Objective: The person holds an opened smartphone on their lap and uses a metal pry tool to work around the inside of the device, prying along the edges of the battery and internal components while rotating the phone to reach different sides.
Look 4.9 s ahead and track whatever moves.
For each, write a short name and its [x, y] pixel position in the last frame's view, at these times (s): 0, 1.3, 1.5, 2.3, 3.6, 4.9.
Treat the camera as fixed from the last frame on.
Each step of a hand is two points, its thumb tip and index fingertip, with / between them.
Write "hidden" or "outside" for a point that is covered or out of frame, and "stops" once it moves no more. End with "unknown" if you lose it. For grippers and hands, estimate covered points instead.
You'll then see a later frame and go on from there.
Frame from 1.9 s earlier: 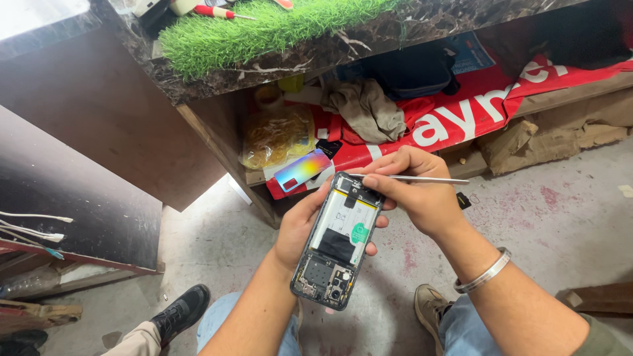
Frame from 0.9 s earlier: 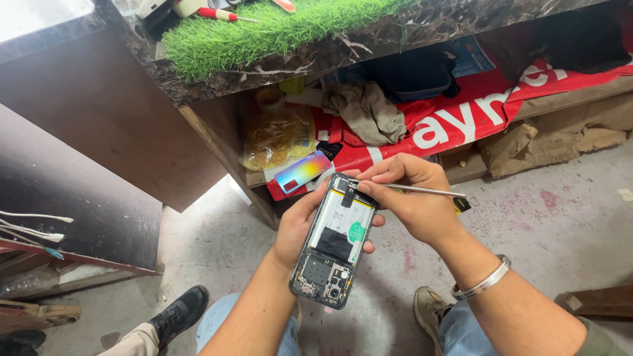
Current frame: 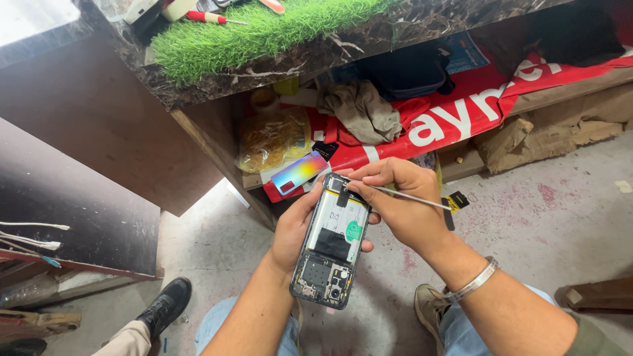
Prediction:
thin metal pry tool: [398, 194] [406, 192] [402, 182] [406, 181] [409, 186] [400, 188]
left hand: [318, 180]/[357, 169] [323, 182]/[367, 177] [323, 181]/[371, 181] [327, 183]/[375, 179] stops
right hand: [356, 186]/[361, 184] [361, 183]/[366, 186] [361, 181]/[373, 180] [367, 183]/[381, 182] [365, 186]/[379, 186] [358, 190]/[364, 186]

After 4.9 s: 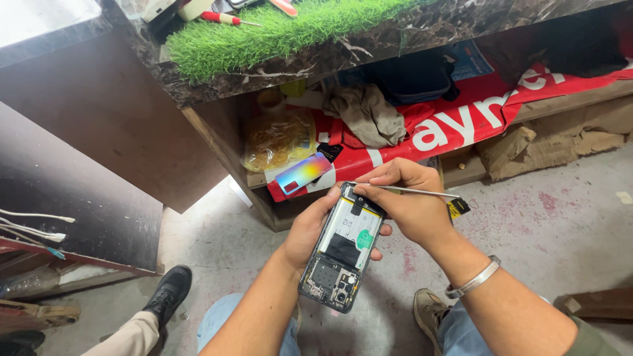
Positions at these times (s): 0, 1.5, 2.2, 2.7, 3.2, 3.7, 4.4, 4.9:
opened smartphone with exposed battery: [342, 247] [343, 260] [343, 254] [338, 218] [312, 193] [301, 195] [318, 202] [303, 196]
thin metal pry tool: [404, 190] [402, 200] [418, 181] [422, 173] [405, 193] [397, 200] [403, 198] [430, 187]
left hand: [336, 184]/[377, 186] [350, 198]/[393, 209] [348, 198]/[387, 215] [291, 171]/[366, 179] [341, 195]/[326, 166] [325, 190]/[316, 165] [347, 202]/[338, 169] [331, 193]/[317, 158]
right hand: [362, 191]/[368, 188] [366, 193]/[382, 191] [378, 170]/[393, 167] [381, 174]/[397, 166] [369, 178]/[384, 179] [362, 181]/[381, 180] [376, 166]/[393, 178] [416, 155]/[391, 159]

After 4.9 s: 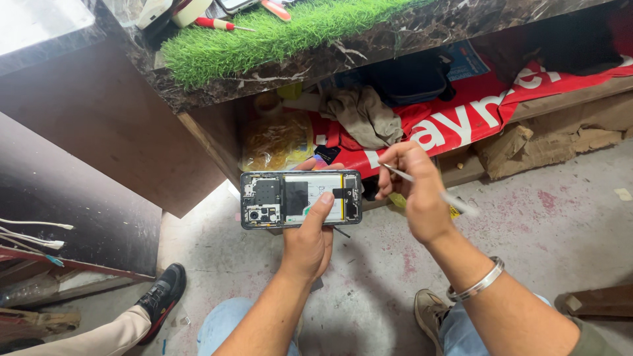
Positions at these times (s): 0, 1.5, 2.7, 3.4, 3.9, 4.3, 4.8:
thin metal pry tool: [427, 188] [402, 187] [398, 181] [395, 186] stops
right hand: [412, 156]/[388, 161] [367, 179]/[371, 179] [368, 180]/[374, 182] [361, 186]/[366, 185] [364, 188]/[374, 182] [362, 186]/[371, 186] [363, 187]/[376, 187]

